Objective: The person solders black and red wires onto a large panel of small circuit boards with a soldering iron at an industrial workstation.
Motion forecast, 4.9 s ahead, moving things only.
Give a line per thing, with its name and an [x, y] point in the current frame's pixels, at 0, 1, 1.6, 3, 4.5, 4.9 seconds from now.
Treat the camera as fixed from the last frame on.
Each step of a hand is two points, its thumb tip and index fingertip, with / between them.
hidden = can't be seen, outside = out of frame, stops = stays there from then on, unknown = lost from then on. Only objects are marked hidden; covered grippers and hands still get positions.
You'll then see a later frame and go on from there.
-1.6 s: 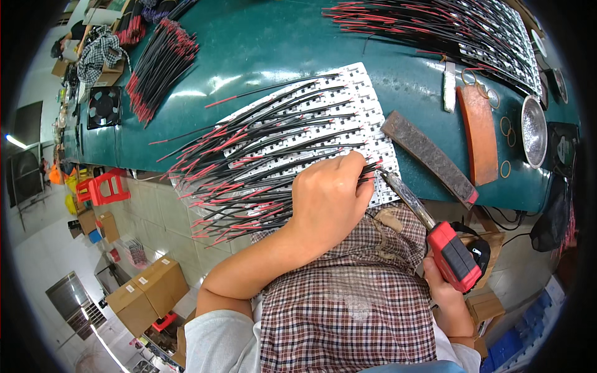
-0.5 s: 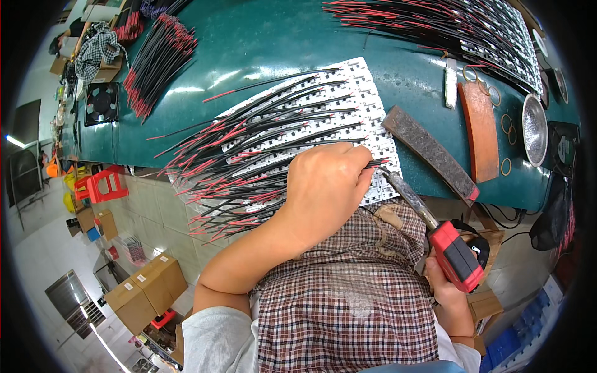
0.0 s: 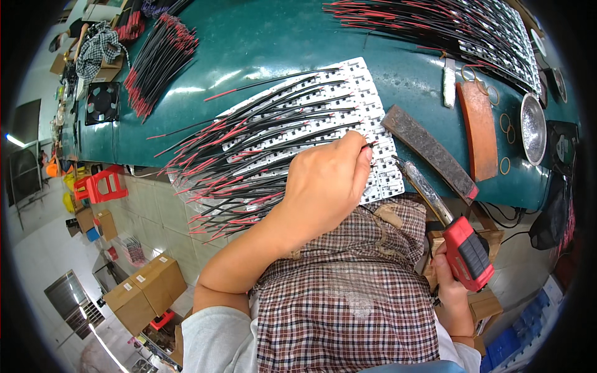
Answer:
red soldering iron: [452, 228] [437, 239] [439, 241] [453, 244] [436, 251] [450, 251]
few black and red wires: [368, 146] [373, 176] [371, 169] hidden [373, 188] [372, 187]
left hand: [366, 159]/[359, 154] [372, 180]/[362, 182] [368, 178]/[362, 176] [372, 171]/[370, 164] [367, 191]/[366, 188] [368, 191]/[365, 188]
right hand: [430, 260]/[436, 252] [422, 269]/[427, 257] [424, 271]/[430, 256] [430, 274]/[436, 266] [423, 277]/[430, 265] [427, 278]/[435, 267]

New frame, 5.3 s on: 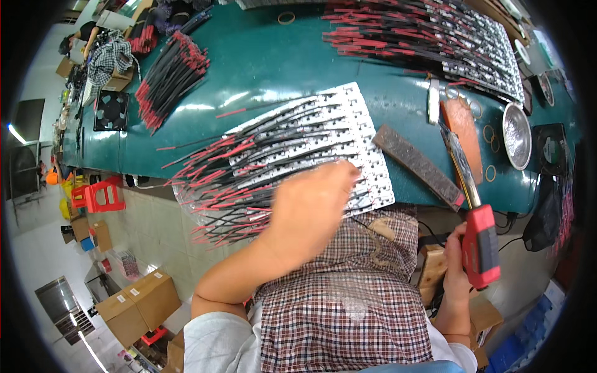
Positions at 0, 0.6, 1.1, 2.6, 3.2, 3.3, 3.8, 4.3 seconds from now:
red soldering iron: [477, 211] [418, 146] [483, 151] [447, 138] [457, 140] [452, 139] [467, 157] [507, 160]
circuit board panel covered with wires: [303, 154] [296, 166] [306, 151] [453, 33] stops
white circuit board panel: hidden outside outside [273, 87] [333, 139] [357, 144] [364, 158] [364, 158]
few black and red wires: hidden hidden hidden [271, 167] [291, 196] [313, 197] [250, 165] [242, 155]
left hand: [347, 177]/[343, 175] [273, 162]/[252, 119] [267, 151]/[239, 115] [245, 146]/[253, 100] [358, 207]/[359, 176] [376, 208]/[379, 178] [322, 147]/[313, 120] [290, 141]/[276, 120]
right hand: [446, 240]/[452, 235] [425, 189]/[440, 164] [457, 177]/[485, 175] [431, 181]/[461, 160] [437, 173]/[460, 157] [437, 174]/[457, 156] [454, 194]/[469, 177] [469, 236]/[489, 192]

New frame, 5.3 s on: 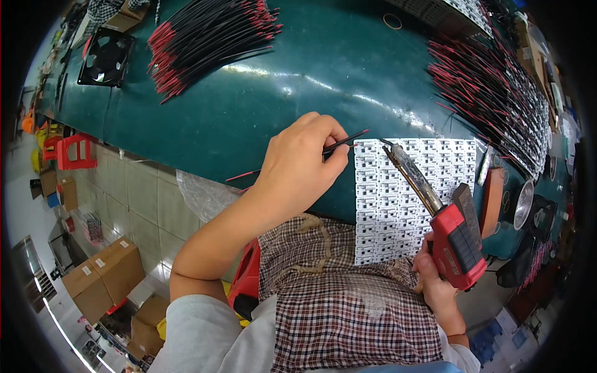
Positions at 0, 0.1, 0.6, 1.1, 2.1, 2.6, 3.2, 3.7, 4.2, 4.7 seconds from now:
red soldering iron: [441, 216] [439, 215] [425, 210] [424, 212] [425, 220] [428, 220] [430, 219] [438, 222] [425, 232] [422, 232]
left hand: [341, 145]/[337, 141] [341, 146]/[335, 141] [343, 148]/[337, 144] [344, 148]/[339, 145] [343, 147]/[338, 142] [345, 149]/[339, 144] [345, 150]/[338, 148] [344, 133]/[338, 142] [346, 161]/[343, 161] [345, 162]/[342, 163]
right hand: [412, 260]/[421, 239] [413, 256]/[421, 239] [406, 251]/[411, 240] [406, 253]/[410, 241] [406, 253]/[411, 240] [408, 254]/[412, 243] [409, 254]/[414, 241] [413, 258]/[418, 246] [409, 262]/[414, 249] [406, 262]/[411, 250]

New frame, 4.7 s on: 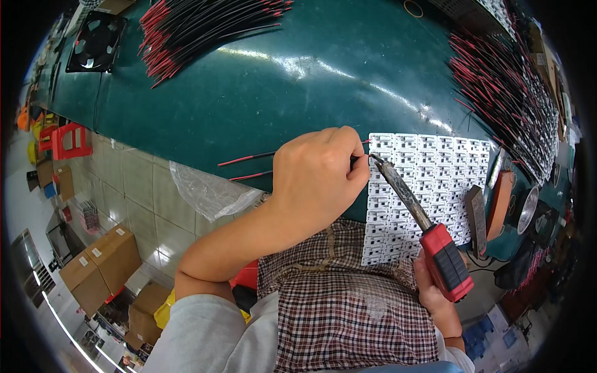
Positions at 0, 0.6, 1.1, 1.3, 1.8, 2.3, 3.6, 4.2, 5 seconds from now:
red soldering iron: [431, 232] [431, 236] [443, 232] [441, 228] [420, 230] [426, 229] [430, 237] stops
bundle of black and red wires: hidden hidden hidden [210, 24] [199, 35] [190, 61] [320, 173] stops
left hand: [357, 156]/[354, 157] [356, 157]/[353, 158] [342, 130]/[340, 124] [231, 39]/[236, 8] [208, 33]/[206, 15] [170, 21]/[186, 6] [354, 174]/[350, 161] [350, 177]/[346, 163] [355, 174]/[347, 161]

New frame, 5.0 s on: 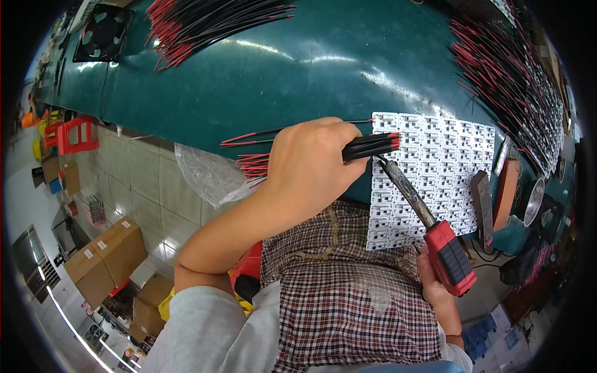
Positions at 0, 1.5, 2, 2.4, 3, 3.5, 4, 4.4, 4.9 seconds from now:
red soldering iron: [435, 229] [443, 241] [433, 238] [439, 240] [433, 242] [445, 241] [450, 249] [433, 248] [435, 250]
bundle of black and red wires: [321, 155] [319, 173] [322, 173] [322, 175] [319, 170] [320, 167] [313, 169] [321, 186] [321, 186]
left hand: [359, 156]/[351, 142] [353, 173]/[352, 159] [360, 171]/[350, 162] [359, 174]/[350, 163] [363, 172]/[357, 154] [366, 166]/[353, 153] [342, 165]/[354, 142] [362, 184]/[357, 177] [361, 184]/[353, 178]
right hand: [414, 261]/[420, 247] [415, 271]/[425, 256] [412, 268]/[419, 253] [413, 271]/[420, 256] [413, 271]/[420, 254] [417, 274]/[424, 258] [420, 277]/[427, 264] [415, 275]/[423, 260] [414, 275]/[422, 261]

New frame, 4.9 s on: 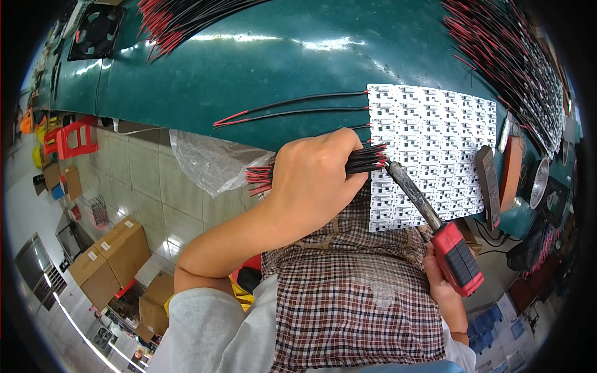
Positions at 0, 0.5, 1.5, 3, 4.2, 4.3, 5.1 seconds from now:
red soldering iron: [441, 231] [436, 233] [449, 242] [439, 243] [434, 242] [437, 243] [452, 249]
bundle of black and red wires: [318, 166] [318, 163] [318, 170] [313, 177] [312, 167] [312, 167] [302, 155]
left hand: [359, 162]/[351, 155] [360, 162]/[352, 151] [358, 164]/[353, 152] [353, 175]/[344, 167] [358, 171]/[345, 157] [358, 171]/[345, 157] [340, 145]/[342, 129]
right hand: [420, 259]/[428, 244] [419, 261]/[427, 246] [423, 269]/[431, 256] [420, 269]/[429, 253] [420, 268]/[427, 255] [421, 268]/[429, 256] [425, 273]/[432, 263]

